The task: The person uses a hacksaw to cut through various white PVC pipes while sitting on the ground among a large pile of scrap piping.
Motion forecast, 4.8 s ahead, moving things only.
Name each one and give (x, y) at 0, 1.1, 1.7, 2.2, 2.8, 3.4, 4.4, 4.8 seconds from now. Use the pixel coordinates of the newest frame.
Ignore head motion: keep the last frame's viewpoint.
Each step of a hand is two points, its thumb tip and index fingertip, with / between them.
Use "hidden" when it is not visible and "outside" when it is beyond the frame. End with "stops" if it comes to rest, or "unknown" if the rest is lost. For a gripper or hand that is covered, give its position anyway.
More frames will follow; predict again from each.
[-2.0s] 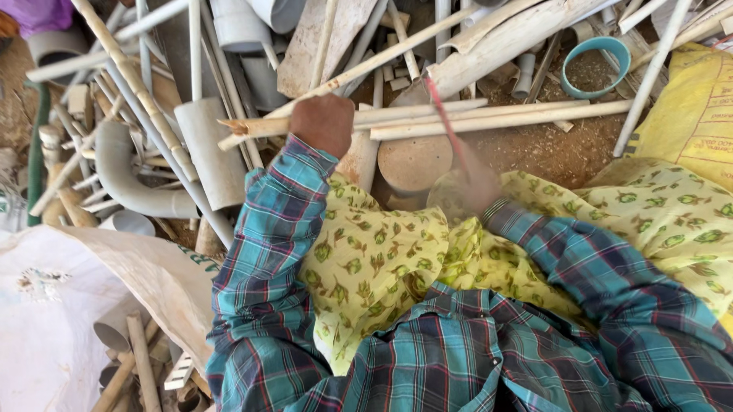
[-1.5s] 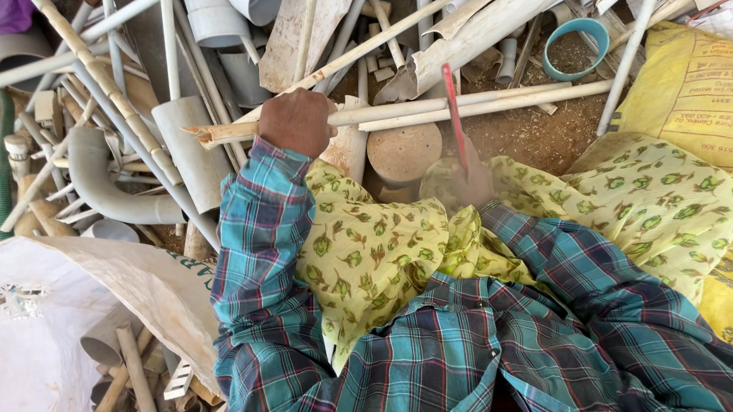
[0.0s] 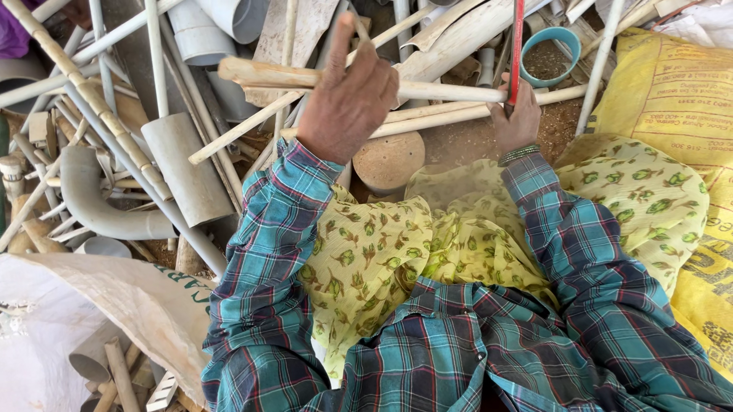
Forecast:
red hacksaw: (517, 51) (489, 70) (447, 109) (458, 131) (429, 115) (456, 127) (424, 113) (428, 112)
white PVC pipe with a broken, stained end: (366, 86) (349, 47) (325, 47) (312, 62) (324, 51) (320, 48) (339, 42) (344, 38)
left hand: (371, 75)/(382, 69) (384, 61)/(388, 55) (381, 71)/(385, 61) (404, 92)/(402, 87) (398, 90)/(398, 82) (400, 86)/(398, 77) (402, 82)/(400, 70) (399, 79)/(397, 66)
right hand: (490, 104)/(507, 75) (472, 120)/(478, 104) (446, 156)/(454, 135) (445, 165)/(453, 147) (433, 163)/(442, 128) (440, 170)/(450, 145) (433, 159)/(439, 123) (430, 154)/(442, 128)

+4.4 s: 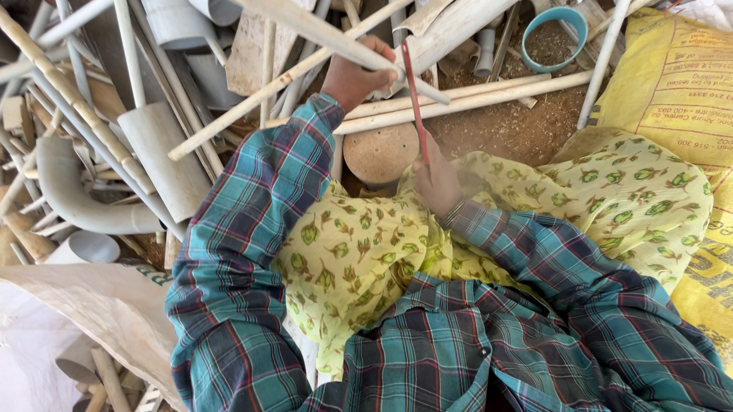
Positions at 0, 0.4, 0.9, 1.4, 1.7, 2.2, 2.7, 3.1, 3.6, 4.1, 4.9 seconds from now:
red hacksaw: (416, 109) (420, 109) (418, 108) (426, 100) (391, 95) (366, 99) (381, 114) (387, 109) (383, 110) (372, 134) (362, 128)
white PVC pipe with a broken, stained end: (326, 35) (331, 32) (338, 42) (310, 64) (315, 76) (309, 80) (297, 102) (236, 122) (221, 114) (209, 122) (201, 108)
left hand: (393, 77)/(390, 65) (389, 74)/(387, 61) (393, 82)/(392, 72) (365, 86)/(362, 79) (349, 78)/(344, 72) (324, 79)/(323, 68) (317, 97)/(318, 94) (285, 109)/(293, 108) (278, 105)/(285, 110) (298, 113)/(300, 116) (297, 119)/(292, 114)
right hand: (425, 156)/(431, 119) (423, 152)/(434, 125) (424, 163)/(430, 130) (431, 153)/(434, 122) (411, 152)/(406, 118) (392, 147)/(375, 111) (414, 157)/(407, 127) (417, 155)/(410, 124) (412, 158)/(407, 130) (394, 179)/(388, 144) (384, 176)/(382, 140)

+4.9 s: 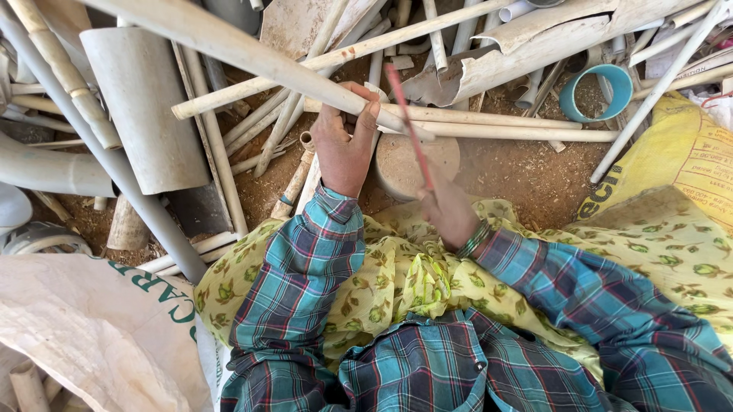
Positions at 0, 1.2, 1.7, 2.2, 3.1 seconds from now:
red hacksaw: (410, 128) (399, 133) (425, 148) (421, 145) (404, 130)
white PVC pipe with a broken, stained end: (261, 61) (259, 62) (275, 58) (247, 72) (241, 46)
right hand: (422, 184)/(428, 145) (410, 193)/(418, 153) (415, 198)/(423, 165) (413, 195)/(420, 164) (410, 197)/(420, 159)

